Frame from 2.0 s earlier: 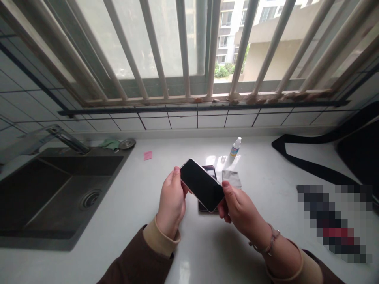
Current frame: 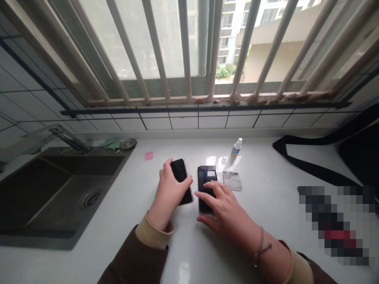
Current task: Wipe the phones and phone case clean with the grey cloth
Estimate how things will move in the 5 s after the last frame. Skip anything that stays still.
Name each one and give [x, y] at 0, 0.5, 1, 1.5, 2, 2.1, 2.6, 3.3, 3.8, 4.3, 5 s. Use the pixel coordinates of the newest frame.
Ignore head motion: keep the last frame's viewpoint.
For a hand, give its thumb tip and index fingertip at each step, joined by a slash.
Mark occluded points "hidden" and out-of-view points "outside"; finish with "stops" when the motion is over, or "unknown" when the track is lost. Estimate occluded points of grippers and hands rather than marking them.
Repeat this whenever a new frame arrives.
black phone with light-coloured edge: [181, 181] [182, 188] [180, 189] stops
small white spray bottle: [236, 149] [236, 149] [236, 149] [236, 149] [236, 149] [236, 148] [237, 143] [188, 163] [186, 166] [188, 168] [185, 170]
left hand: [189, 176]/[173, 160] [187, 183]/[174, 165] [186, 182]/[177, 168] [185, 182]/[177, 171] [189, 179]/[178, 173] [189, 177]/[179, 170] [193, 174]/[192, 170] [194, 165]/[190, 166] [192, 167]/[187, 171] stops
right hand: [201, 216]/[195, 194] [201, 211]/[195, 202] [204, 214]/[199, 207] [202, 216]/[198, 206] [229, 155]/[227, 150] [228, 147]/[228, 146] [239, 136]/[237, 140] [211, 142]/[209, 144] [213, 153]/[215, 154] [194, 156]/[201, 158] [187, 160]/[192, 160]

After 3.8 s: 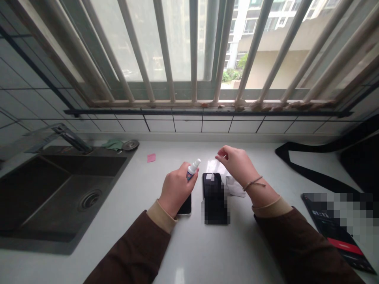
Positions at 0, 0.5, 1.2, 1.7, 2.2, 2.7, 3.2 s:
small white spray bottle: [192, 170] [195, 173] [192, 174] [196, 170] [189, 159] [187, 156] [186, 159]
grey cloth: [236, 187] [236, 187] [236, 187] [236, 187] [236, 187] [237, 186] [227, 166]
left hand: [197, 171]/[192, 174] [198, 174]/[193, 176] [197, 172]/[194, 174] [204, 173]/[203, 177] [195, 164]/[192, 161] [192, 162]/[188, 160] [192, 164]/[188, 160]
right hand: [218, 157]/[220, 158] [201, 160]/[207, 162] [194, 164]/[198, 165] [199, 159]/[200, 156] [237, 170]/[234, 170] [237, 181]/[235, 180] [229, 161]/[226, 161]

